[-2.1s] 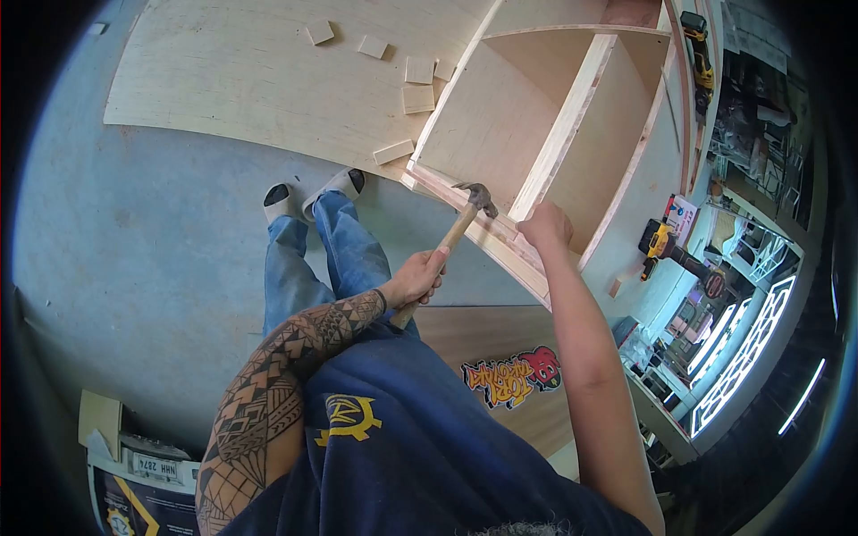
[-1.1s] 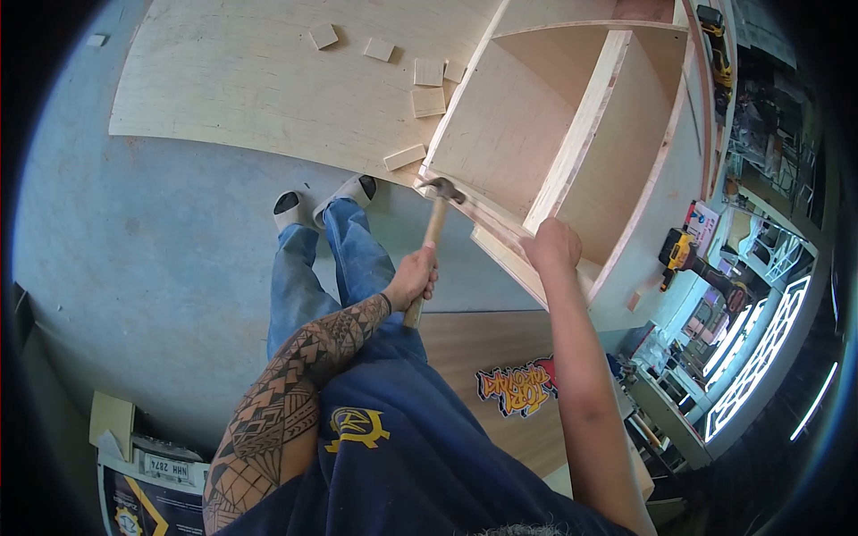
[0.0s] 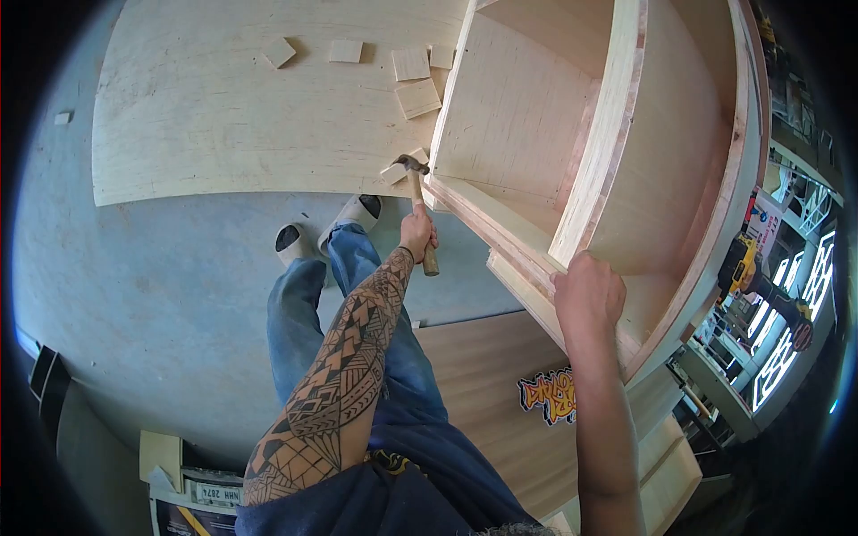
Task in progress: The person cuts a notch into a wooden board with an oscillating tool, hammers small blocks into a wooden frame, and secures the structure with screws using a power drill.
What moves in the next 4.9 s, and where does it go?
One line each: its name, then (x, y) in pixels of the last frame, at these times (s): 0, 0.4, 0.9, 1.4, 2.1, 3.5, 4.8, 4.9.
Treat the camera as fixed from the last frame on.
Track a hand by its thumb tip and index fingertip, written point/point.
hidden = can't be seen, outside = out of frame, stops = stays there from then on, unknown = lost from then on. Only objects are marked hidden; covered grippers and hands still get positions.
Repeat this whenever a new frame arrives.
claw hammer with wooden handle: (420, 204) (427, 161) (420, 142) (476, 168) (473, 163) (126, 341) (760, 139) (765, 140)
left hand: (418, 200)/(430, 220) (425, 185)/(416, 170) (410, 148)/(411, 135) (467, 163)/(464, 161) (464, 161)/(467, 156) (136, 370)/(138, 376) (760, 141)/(759, 115) (771, 133)/(779, 119)
right hand: (563, 277)/(576, 278) (548, 277)/(575, 260) (485, 215)/(506, 206) (490, 226)/(508, 215) unknown

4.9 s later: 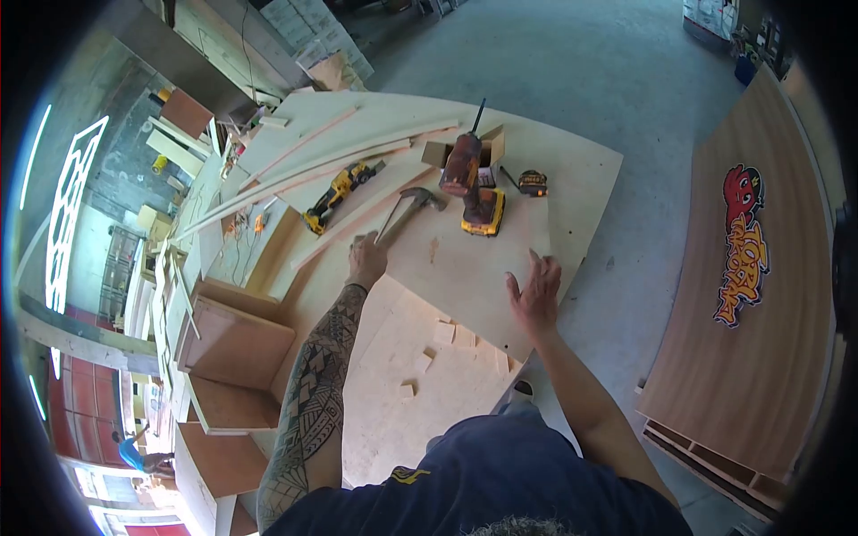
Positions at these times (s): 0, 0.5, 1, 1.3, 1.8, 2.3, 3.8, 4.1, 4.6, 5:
claw hammer with wooden handle: (398, 224) (386, 238) (374, 253) stops
yellow and black cordless drill: (472, 185) (472, 185) (472, 185) (472, 185) (472, 185) (472, 185) (398, 364) (406, 358) (420, 354) (424, 352)
small black screw: hidden hidden hidden hidden hidden hidden (464, 352) (479, 347) (488, 343) (489, 343)
left hand: (386, 245)/(379, 227) (477, 146)/(484, 135) (474, 161)/(480, 156) (474, 169)/(477, 166) (471, 161)/(469, 154) (424, 334)/(426, 328) (397, 356)/(402, 350) (407, 350)/(411, 346) (421, 342)/(427, 344) (426, 340)/(431, 341)
right hand: (516, 275)/(534, 253) (518, 274)/(537, 252) (521, 274)/(536, 256) (519, 275)/(535, 257) (529, 271)/(540, 261) (461, 336)/(440, 337) (468, 352)/(468, 351) (483, 345)/(484, 346) (493, 342)/(493, 339) (495, 341)/(494, 338)

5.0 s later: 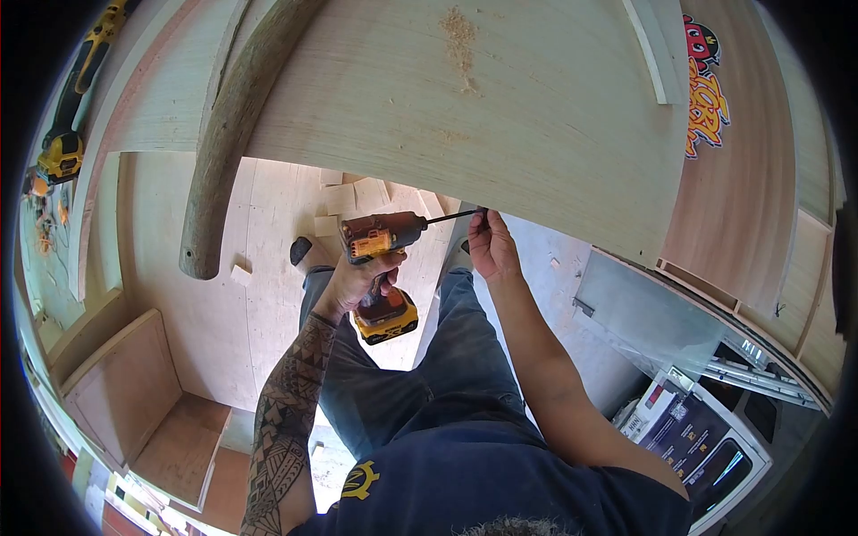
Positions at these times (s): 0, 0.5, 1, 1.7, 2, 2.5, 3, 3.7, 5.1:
yellow and black cordless drill: (381, 268) (383, 248) (380, 246) (385, 258) (389, 256) (401, 241) (389, 320) (389, 309) (369, 282)
left hand: (397, 257)/(400, 251) (402, 228)/(406, 227) (405, 210)/(405, 226) (417, 206)/(411, 226) (420, 205)/(416, 225) (423, 213)/(426, 231) (393, 300)/(407, 302) (396, 292)/(404, 291) (376, 263)/(384, 266)
right hand: (493, 206)/(488, 201) (501, 206)/(496, 199) (492, 224)/(506, 220) (493, 213)/(517, 204) (494, 210)/(518, 202) (496, 209)/(542, 205) (497, 247)/(487, 241) (456, 230)/(460, 227) (444, 216)/(444, 214)

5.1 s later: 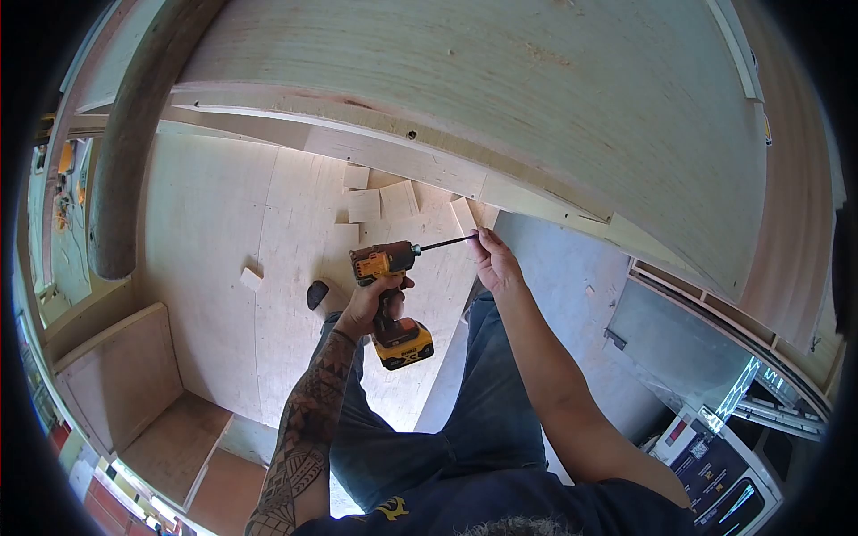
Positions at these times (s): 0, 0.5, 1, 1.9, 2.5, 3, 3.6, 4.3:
yellow and black cordless drill: (389, 300) (390, 292) (407, 222) hidden hidden hidden (266, 375) (373, 520)
small black screw: (475, 236) (474, 230) (478, 195) hidden hidden hidden hidden hidden
left hand: (398, 279)/(408, 284) (398, 265)/(408, 271) (419, 198)/(421, 212) (419, 213)/(420, 227) (426, 203)/(431, 220) (448, 224)/(455, 238) (246, 357)/(256, 348) (348, 510)/(357, 516)
right hand: (481, 231)/(481, 228) (481, 231)/(479, 229) (565, 225)/(632, 225) (559, 239)/(607, 234) (553, 262)/(578, 247) (560, 261)/(583, 248) (385, 431)/(379, 381) unknown

